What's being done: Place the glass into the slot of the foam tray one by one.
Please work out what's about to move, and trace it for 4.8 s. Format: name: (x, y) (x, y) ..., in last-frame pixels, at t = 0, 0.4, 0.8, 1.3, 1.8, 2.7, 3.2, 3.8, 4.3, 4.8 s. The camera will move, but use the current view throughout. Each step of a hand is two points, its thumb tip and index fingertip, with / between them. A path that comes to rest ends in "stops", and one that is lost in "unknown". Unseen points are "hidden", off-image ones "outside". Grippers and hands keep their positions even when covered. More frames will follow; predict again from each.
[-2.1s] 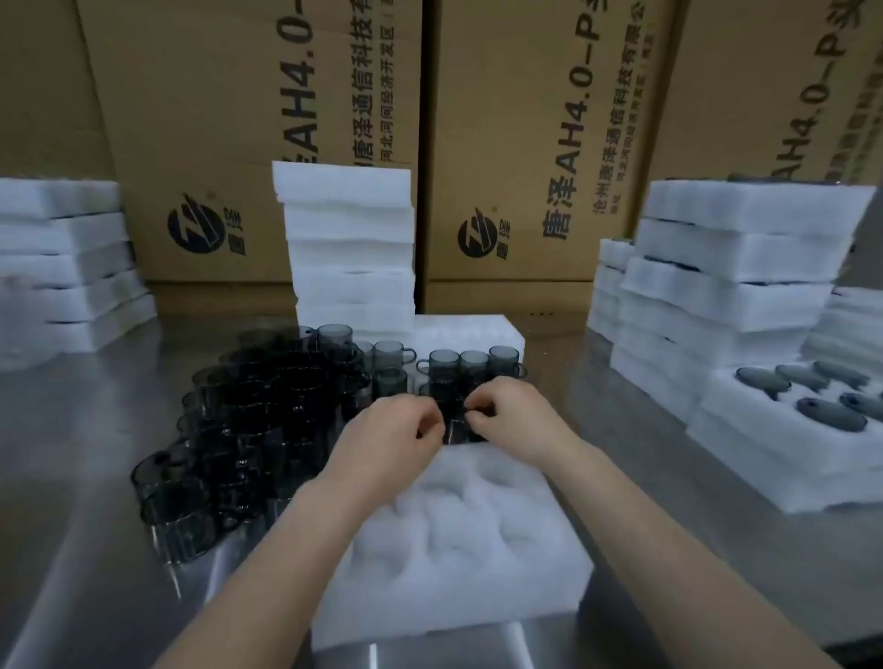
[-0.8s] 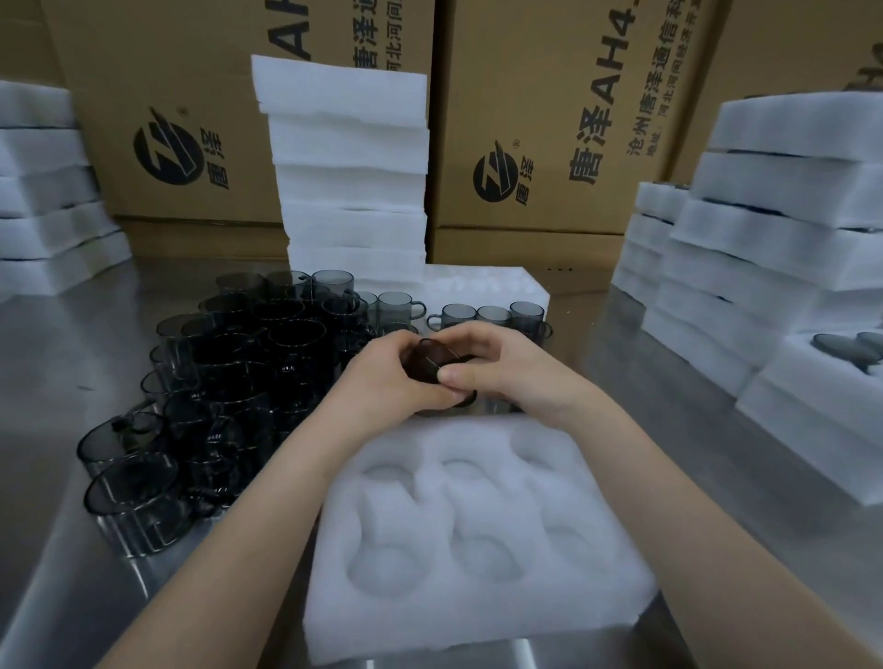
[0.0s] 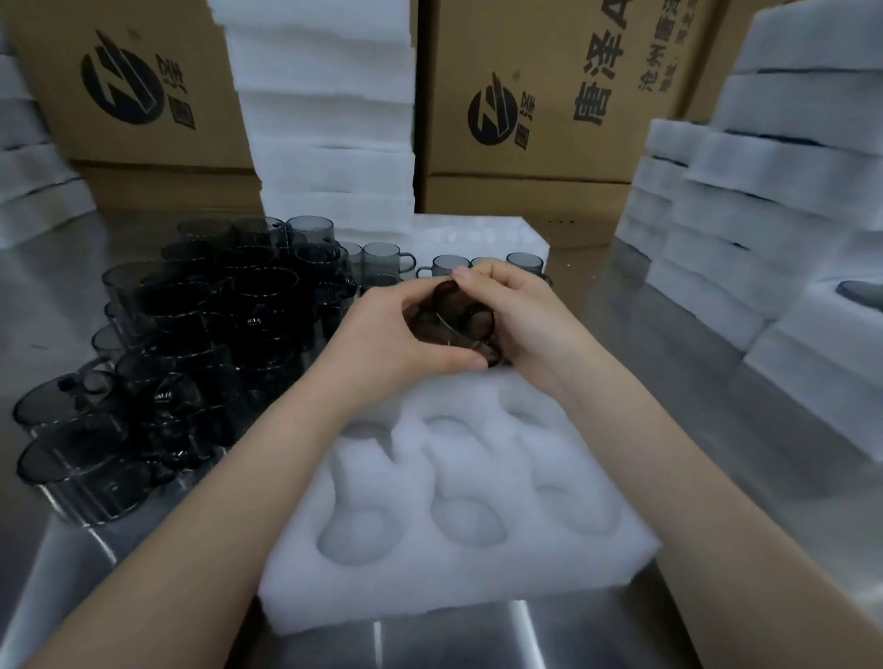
smoky gray glass cup with handle: (454, 319) (429, 302) (438, 317) (439, 308) (422, 285) (432, 296) (439, 302) (441, 307) (450, 300) (449, 317)
left hand: (489, 366)/(484, 285) (459, 342)/(453, 288) (478, 368)/(471, 300) (475, 351)/(459, 277) (451, 316)/(413, 254) (452, 333)/(440, 261) (433, 338)/(444, 255) (451, 348)/(444, 252) (453, 347)/(454, 235) (465, 351)/(464, 250)
right hand: (451, 272)/(470, 294) (458, 309)/(430, 279) (420, 333)/(452, 302) (470, 269)/(465, 279) (465, 257)/(422, 282) (443, 303)/(444, 267) (467, 250)/(444, 272) (414, 310)/(432, 272) (462, 255)/(416, 268) (460, 265)/(442, 290)

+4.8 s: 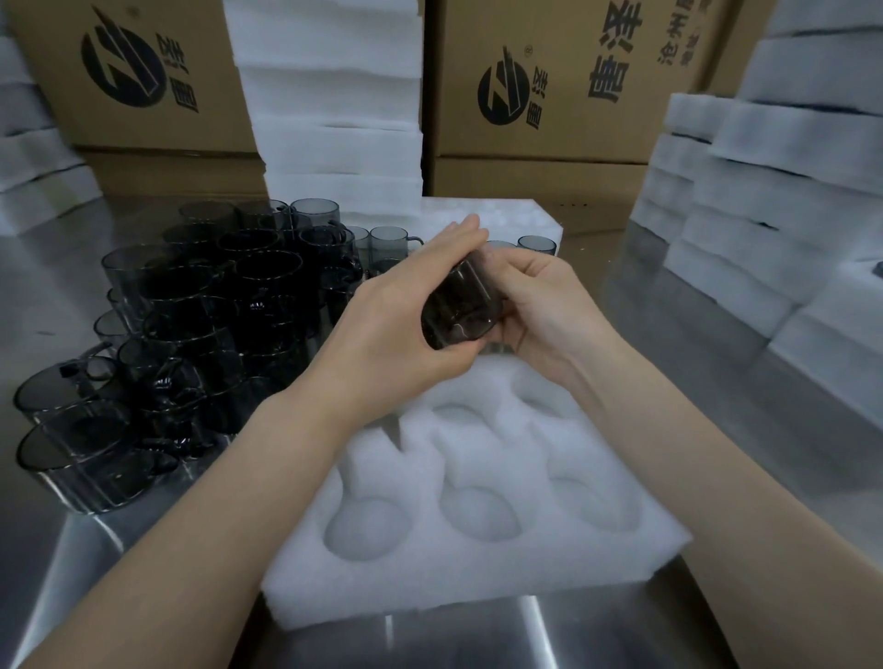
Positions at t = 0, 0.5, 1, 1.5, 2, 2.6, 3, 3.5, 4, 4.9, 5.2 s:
smoky gray glass cup with handle: (459, 301) (454, 284) (445, 287) (427, 281) (429, 284) (435, 288) (449, 302) (383, 361) (363, 383) (353, 389) (369, 404)
left hand: (476, 336)/(476, 229) (487, 331)/(458, 206) (422, 323)/(463, 228) (456, 307)/(421, 222) (453, 290)/(444, 253) (476, 334)/(435, 197) (437, 338)/(429, 277) (350, 313)/(378, 298) (346, 258)/(384, 297) (357, 272)/(388, 291) (413, 319)/(416, 333)
right hand: (471, 245)/(452, 272) (468, 249)/(448, 250) (477, 236)/(455, 275) (467, 257)/(470, 283) (473, 243)/(464, 281) (448, 268)/(461, 243) (446, 269)/(452, 271) (357, 321)/(378, 317) (314, 366)/(362, 344) (323, 389)/(319, 366) (504, 308)/(544, 295)

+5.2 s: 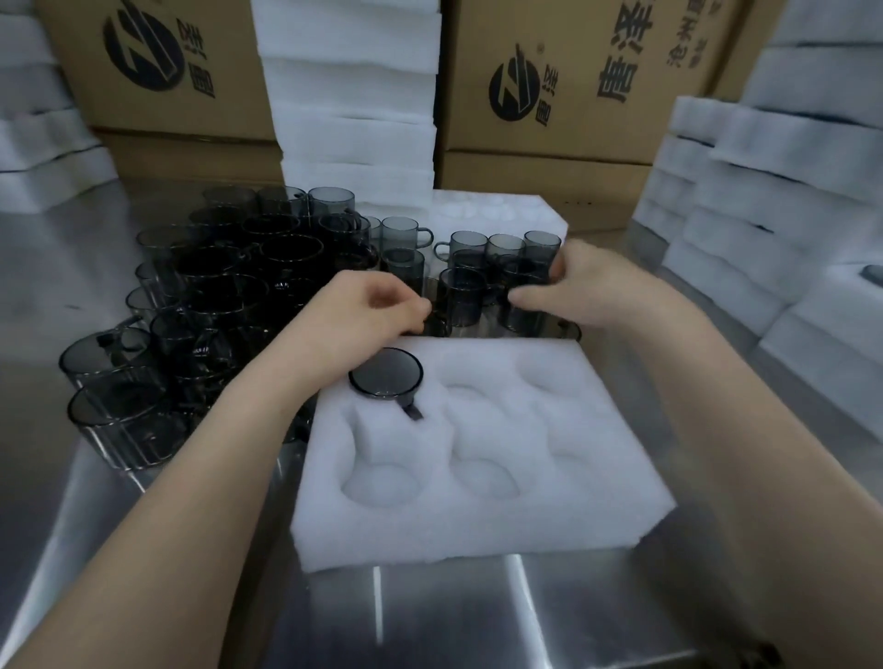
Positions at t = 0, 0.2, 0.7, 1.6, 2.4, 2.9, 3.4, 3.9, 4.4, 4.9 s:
smoky gray glass cup with handle: (560, 331) (563, 336) (448, 282) (446, 260) (457, 276) (435, 265) (431, 259) (442, 267) (456, 264) (469, 256)
left hand: (429, 303)/(430, 316) (448, 342)/(436, 351) (462, 326)/(451, 242) (452, 295)/(444, 242) (464, 316)/(455, 251) (459, 283)/(441, 228) (426, 247)/(440, 252) (445, 284)/(421, 217) (458, 284)/(465, 222) (471, 304)/(460, 225)
right hand: (512, 297)/(550, 287) (520, 334)/(546, 338) (451, 234)/(433, 270) (480, 257)/(450, 240) (479, 222)/(469, 260) (470, 247)/(482, 287) (477, 244)/(459, 255) (493, 220)/(471, 250) (472, 234)/(436, 238) (494, 214)/(438, 227)

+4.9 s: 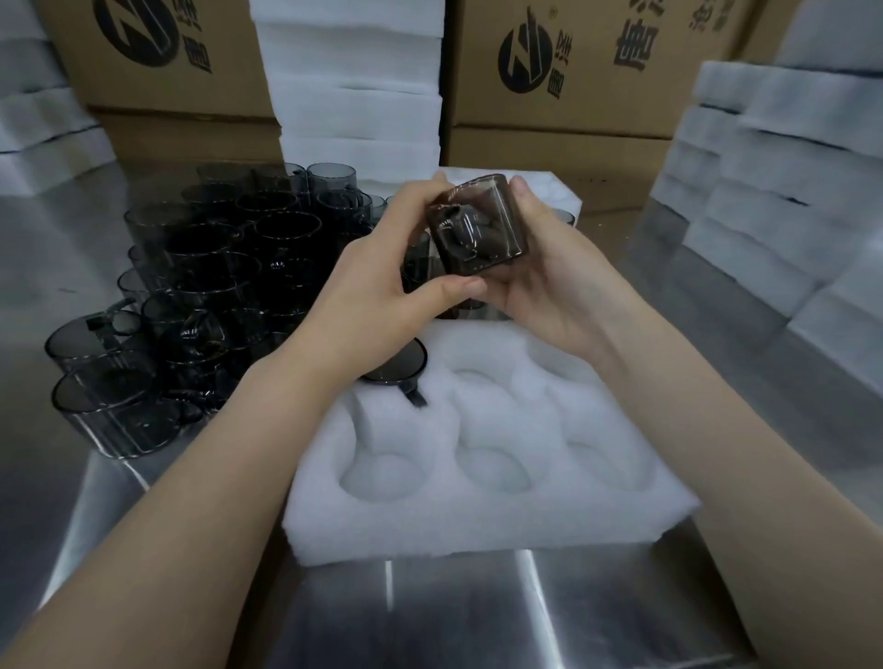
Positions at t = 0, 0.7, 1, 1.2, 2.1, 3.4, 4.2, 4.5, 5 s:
smoky gray glass cup with handle: (476, 226) (477, 234) (467, 238) (474, 252) (463, 256) (455, 262) (474, 284) (475, 318) (485, 335)
left hand: (479, 281)/(467, 195) (470, 292)/(476, 168) (501, 303)/(460, 158) (492, 310)/(478, 179) (493, 311)/(471, 212) (457, 305)/(458, 199) (455, 321)/(465, 217) (438, 352)/(481, 284) (446, 370)/(482, 309)
right hand: (503, 182)/(443, 199) (487, 192)/(418, 226) (495, 192)/(439, 219) (491, 198)/(461, 211) (464, 224)/(467, 214) (484, 194)/(460, 228) (498, 258)/(467, 211) (476, 310)/(453, 276) (482, 339)/(445, 278)

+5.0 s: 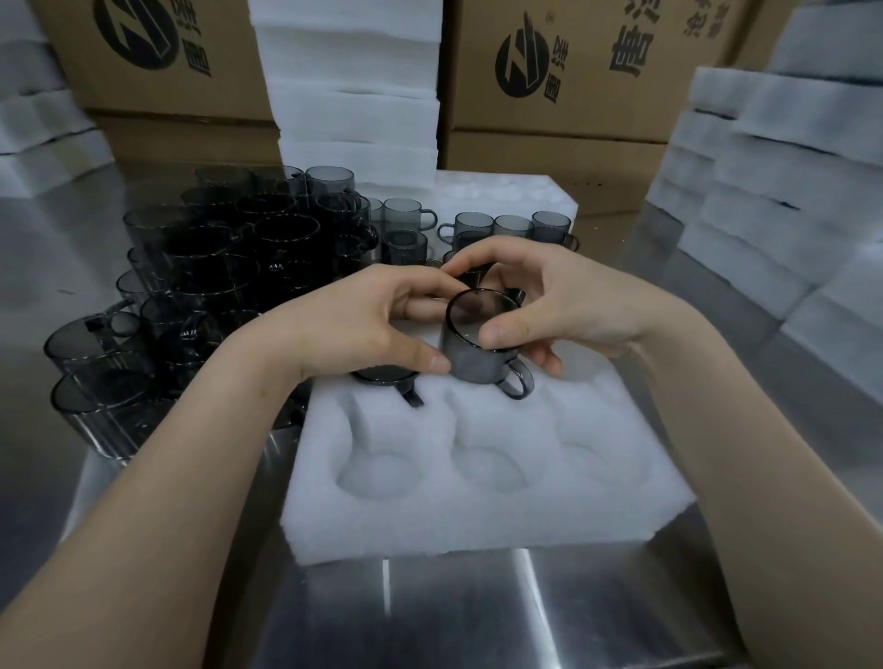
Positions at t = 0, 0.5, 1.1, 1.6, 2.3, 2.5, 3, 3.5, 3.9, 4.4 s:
smoky gray glass cup with handle: (481, 337) (481, 341) (483, 346) (481, 359) stops
smoky gray glass cup with handle: hidden hidden hidden (466, 273) (466, 273) (474, 282) (436, 256) (437, 271) (456, 273) (461, 261)
left hand: (443, 372)/(479, 311) (469, 340)/(501, 297) (468, 307)/(505, 293) (457, 365)/(499, 330) (457, 314)/(475, 322) (456, 314)/(472, 321) (483, 298)/(446, 229) (471, 317)/(455, 242) (488, 323)/(478, 244) (482, 321)/(479, 234)
right hand: (478, 340)/(442, 280) (468, 351)/(439, 274) (450, 304)/(448, 290) (448, 364)/(435, 314) (476, 285)/(466, 267) (480, 280)/(478, 282) (435, 243)/(439, 238) (451, 276)/(437, 233) (446, 250)/(459, 235) (473, 233)/(454, 225)

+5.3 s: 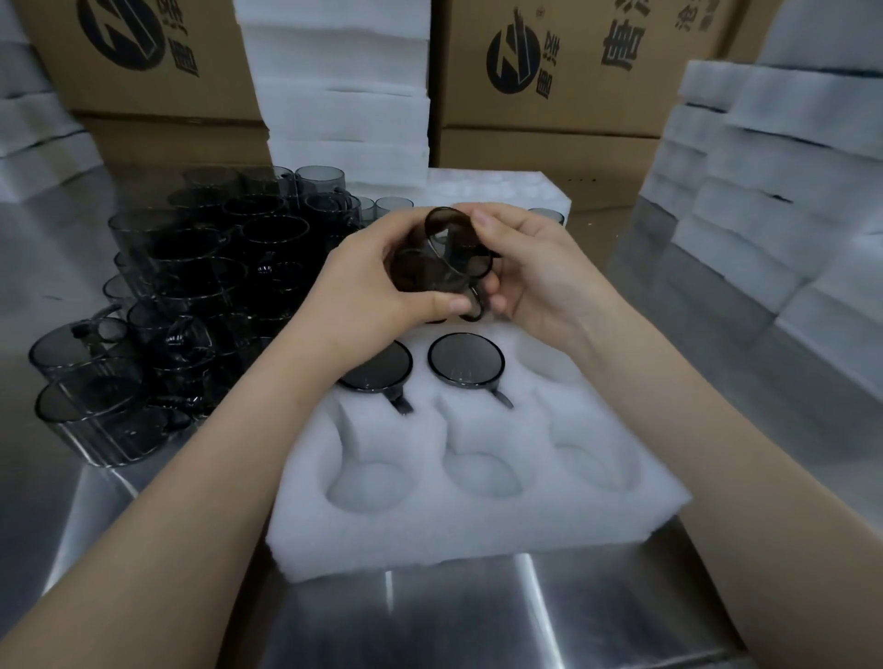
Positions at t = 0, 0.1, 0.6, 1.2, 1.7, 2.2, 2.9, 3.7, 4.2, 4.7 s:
smoky gray glass cup with handle: (444, 252) (434, 244) (412, 231) (420, 237) (413, 233) (434, 242) (442, 226) (440, 264) (447, 258) (460, 247)
left hand: (470, 306)/(459, 221) (459, 289)/(438, 214) (452, 263)/(407, 208) (436, 207)/(420, 235) (444, 229)/(419, 219) (449, 292)/(432, 211) (445, 269)/(438, 222) (478, 324)/(426, 181) (480, 295)/(452, 188) (480, 310)/(480, 169)
right hand: (468, 217)/(448, 218) (467, 221)/(443, 200) (447, 234)/(459, 267) (473, 213)/(456, 248) (484, 192)/(450, 222) (459, 245)/(449, 197) (483, 233)/(450, 190) (436, 252)/(446, 229) (438, 224)/(436, 228) (477, 181)/(407, 206)

